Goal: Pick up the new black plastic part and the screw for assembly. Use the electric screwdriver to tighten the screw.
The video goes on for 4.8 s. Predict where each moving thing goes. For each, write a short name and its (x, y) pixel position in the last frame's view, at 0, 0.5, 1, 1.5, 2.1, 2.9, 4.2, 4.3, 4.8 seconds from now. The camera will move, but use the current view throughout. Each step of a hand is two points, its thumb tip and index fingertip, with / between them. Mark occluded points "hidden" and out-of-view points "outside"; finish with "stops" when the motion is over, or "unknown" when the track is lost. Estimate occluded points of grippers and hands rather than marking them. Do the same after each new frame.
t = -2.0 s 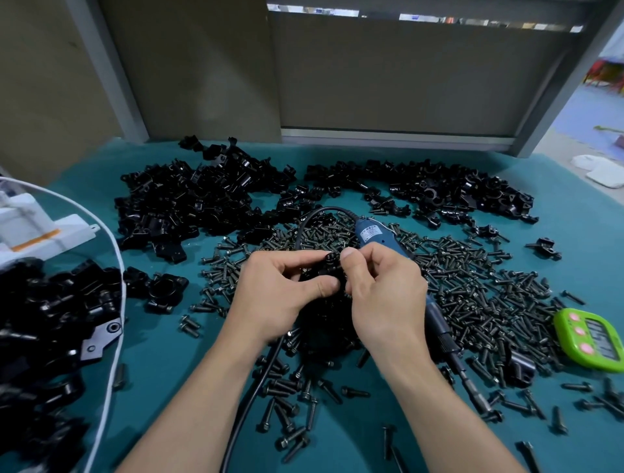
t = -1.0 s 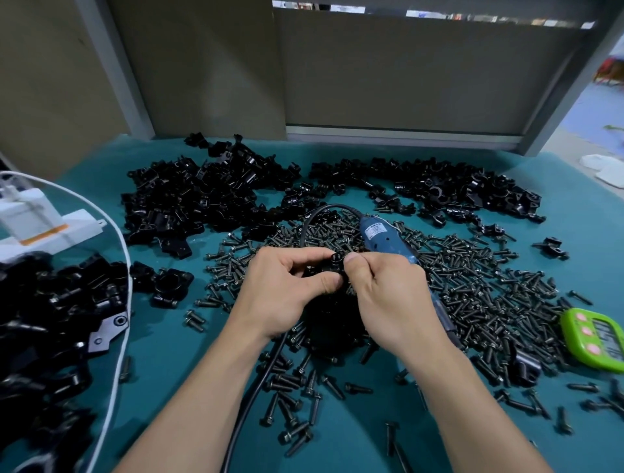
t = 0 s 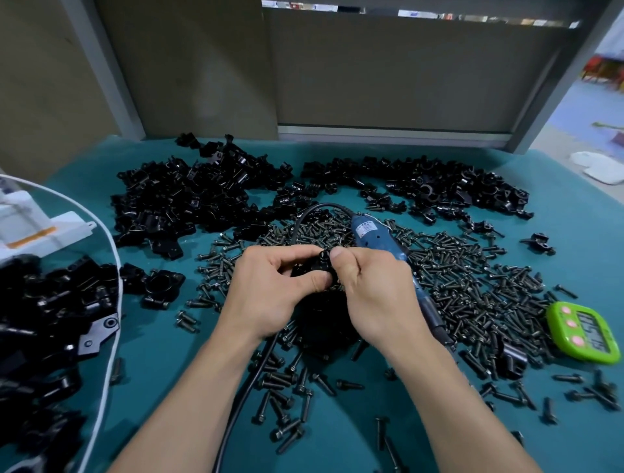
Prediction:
blue electric screwdriver: (415, 287) (415, 287) (387, 261) (448, 202) (412, 243) (417, 247) (416, 245) stops
black plastic clamp assembly: (315, 266) (316, 266) (288, 257) (272, 250) (302, 269) (306, 275) (306, 281) stops
dark metal screw: (327, 255) (331, 256) hidden hidden (318, 261) (324, 275) (321, 281) stops
left hand: (332, 276)/(330, 252) (333, 277)/(327, 250) (313, 258)/(300, 233) (303, 251)/(288, 232) (323, 280)/(316, 258) (325, 284)/(316, 262) (329, 295)/(329, 276) (332, 299)/(330, 271) (334, 304)/(322, 282)
right hand: (337, 247)/(352, 287) (340, 257)/(343, 279) (374, 273)/(397, 257) (430, 189)/(443, 176) (402, 218)/(413, 211) (410, 221)/(420, 224) (402, 220)/(411, 221) stops

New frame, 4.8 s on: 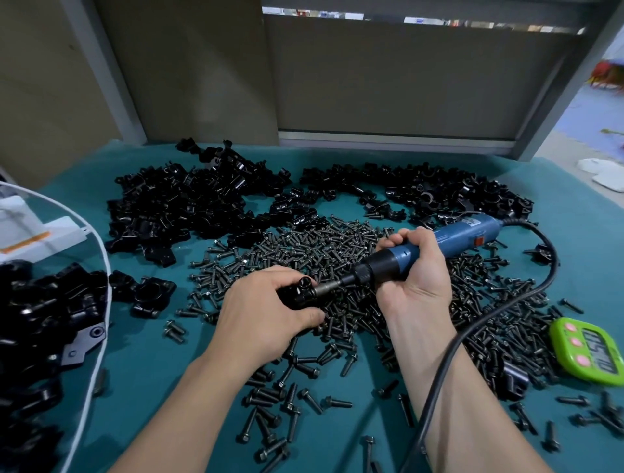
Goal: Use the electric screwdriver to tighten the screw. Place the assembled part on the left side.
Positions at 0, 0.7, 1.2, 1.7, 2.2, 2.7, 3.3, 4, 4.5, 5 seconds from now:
blue electric screwdriver: (409, 255) (413, 252) (409, 249) (408, 250) (429, 253) (405, 244) (394, 283) stops
black plastic clamp assembly: (298, 294) (298, 292) (296, 311) (294, 312) (282, 274) (260, 262) (272, 250) (297, 256) (288, 259) (295, 270)
left hand: (327, 315)/(315, 292) (318, 303)/(307, 268) (284, 299)/(297, 315) (283, 312)/(297, 318) (295, 282)/(299, 279) (244, 257)/(266, 237) (257, 256)/(259, 219) (304, 252)/(304, 248) (286, 281)/(307, 241) (303, 279)/(311, 258)
right hand: (394, 230)/(406, 232) (402, 227)/(421, 222) (392, 229)/(408, 216) (394, 227)/(408, 215) (430, 223)/(424, 210) (375, 243)/(403, 214) (262, 271)/(270, 269) (324, 266)/(305, 259) (281, 280)/(288, 278) (293, 292)/(300, 278)

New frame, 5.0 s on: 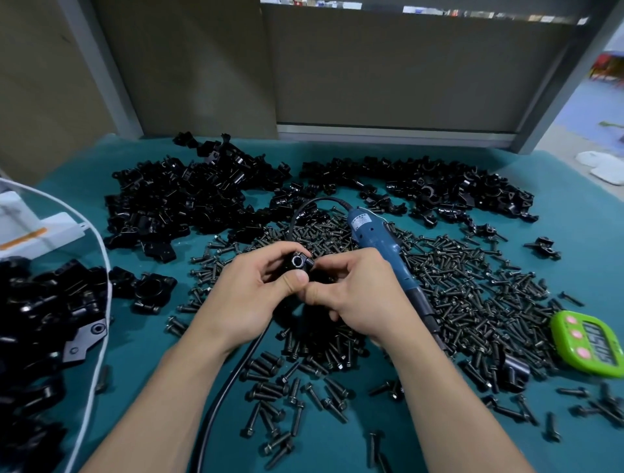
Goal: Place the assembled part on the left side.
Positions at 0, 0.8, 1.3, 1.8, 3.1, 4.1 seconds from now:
blue electric screwdriver: (405, 279) (405, 279) (405, 279) (405, 279) (428, 271) (428, 267)
black plastic clamp assembly: (297, 265) (302, 254) (297, 251) (308, 243) (320, 291) (321, 284)
left hand: (305, 274)/(313, 253) (296, 273)/(301, 242) (300, 267)/(295, 235) (309, 245)/(320, 234) (351, 282)/(356, 287) (341, 279)/(336, 281)
right hand: (296, 287)/(302, 273) (299, 278)/(296, 271) (303, 267)/(299, 252) (321, 241)/(317, 238) (447, 295)/(409, 277) (362, 264)/(361, 256)

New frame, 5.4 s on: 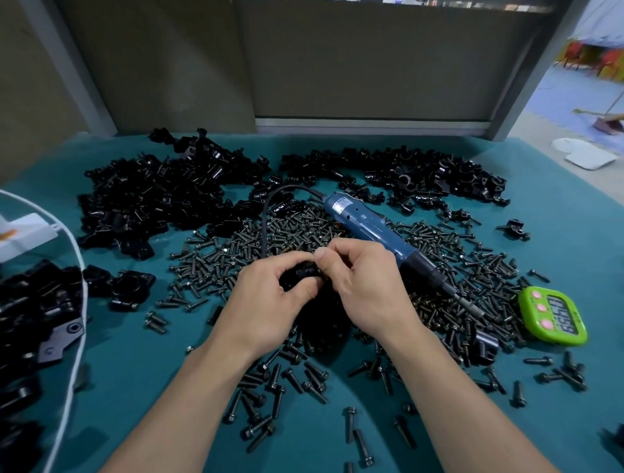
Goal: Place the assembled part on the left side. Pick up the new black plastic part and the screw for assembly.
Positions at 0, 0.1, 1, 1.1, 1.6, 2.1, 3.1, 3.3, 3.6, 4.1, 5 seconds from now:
blue electric screwdriver: (399, 253) (399, 253) (399, 253) (399, 253) (399, 253) (399, 253) (399, 253) (399, 253) (399, 253) (399, 253) (368, 227)
black plastic clamp assembly: (300, 275) (301, 276) (298, 274) (296, 274) (301, 286) (311, 292) (303, 285) (303, 283) (300, 288) (301, 287) (230, 245)
dark metal screw: hidden hidden hidden hidden (316, 280) (328, 289) (321, 282) (323, 280) (322, 286) (321, 287) hidden
left hand: (317, 281)/(332, 260) (319, 280)/(331, 260) (318, 279)/(332, 268) (314, 280)/(331, 266) (327, 294)/(338, 285) (331, 313)/(332, 297) (332, 304)/(330, 283) (326, 296)/(336, 277) (324, 299)/(332, 290) (323, 301)/(335, 286) (252, 239)/(248, 222)
right hand: (316, 248)/(323, 279) (315, 243)/(329, 287) (317, 250)/(332, 283) (316, 250)/(332, 286) (319, 271)/(326, 294) (327, 287)/(327, 300) (327, 279)/(327, 286) (325, 265)/(337, 302) (324, 262)/(346, 303) (323, 272)/(340, 302) (372, 243)/(379, 217)

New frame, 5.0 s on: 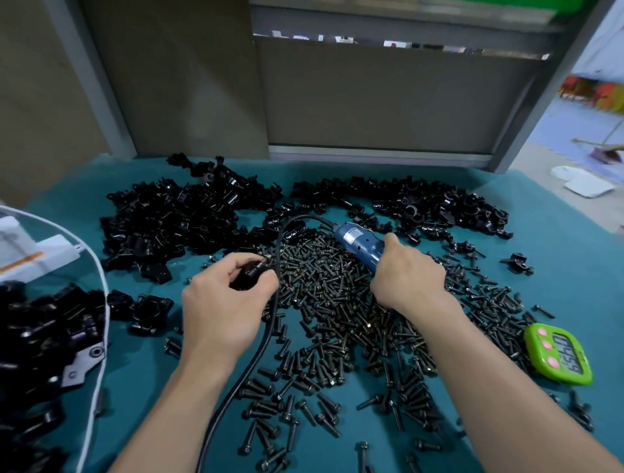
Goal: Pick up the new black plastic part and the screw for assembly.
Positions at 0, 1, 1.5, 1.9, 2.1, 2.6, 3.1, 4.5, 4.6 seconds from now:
blue electric screwdriver: (378, 257) (417, 275) (413, 275) (412, 272) stops
black plastic clamp assembly: (250, 275) (296, 305) (300, 309) (298, 309) stops
left hand: (271, 270)/(267, 253) (323, 322)/(326, 299) (332, 326)/(330, 300) (329, 324)/(326, 301) (327, 325)/(324, 303) (328, 327)/(326, 302) (327, 326)/(324, 301) (335, 325)/(326, 304) (331, 329)/(324, 308)
right hand: (382, 272)/(389, 248) (421, 243)/(425, 245) (417, 243)/(424, 244) (417, 243)/(425, 243) (416, 243)/(425, 242) (412, 244)/(422, 244) (409, 244)/(419, 244) (411, 244)/(417, 234) (410, 243)/(409, 225)

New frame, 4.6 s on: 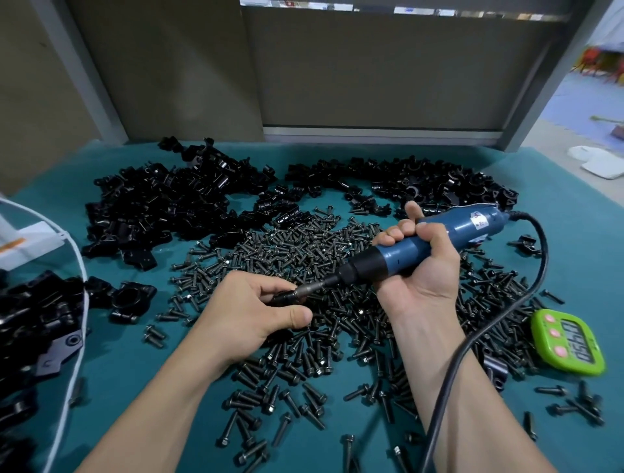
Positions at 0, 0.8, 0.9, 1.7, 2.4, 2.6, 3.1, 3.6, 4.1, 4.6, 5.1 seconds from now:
blue electric screwdriver: (402, 255) (434, 251) (413, 257) (363, 277) stops
black plastic clamp assembly: (280, 298) (240, 271) (250, 263) (272, 264) (235, 255) (107, 263) outside hidden hidden hidden hidden
small black plastic part: hidden hidden hidden hidden hidden hidden hidden (216, 226) (220, 218) (283, 253) (286, 255)
left hand: (318, 317)/(312, 295) (231, 247)/(263, 261) (235, 243)/(268, 258) (293, 276)/(278, 236) (222, 222)/(226, 238) (68, 238)/(85, 249) outside (187, 252)/(187, 222) (201, 248)/(193, 214) (286, 260)/(297, 230) (297, 258)/(310, 245)
right hand: (404, 224)/(404, 205) (427, 216)/(432, 217) (395, 225)/(407, 223) (278, 245)/(279, 235) (237, 231)/(215, 229) (113, 251)/(90, 254) outside (220, 239)/(213, 215) (224, 228)/(219, 205) (289, 281)/(291, 242) (307, 262)/(311, 256)

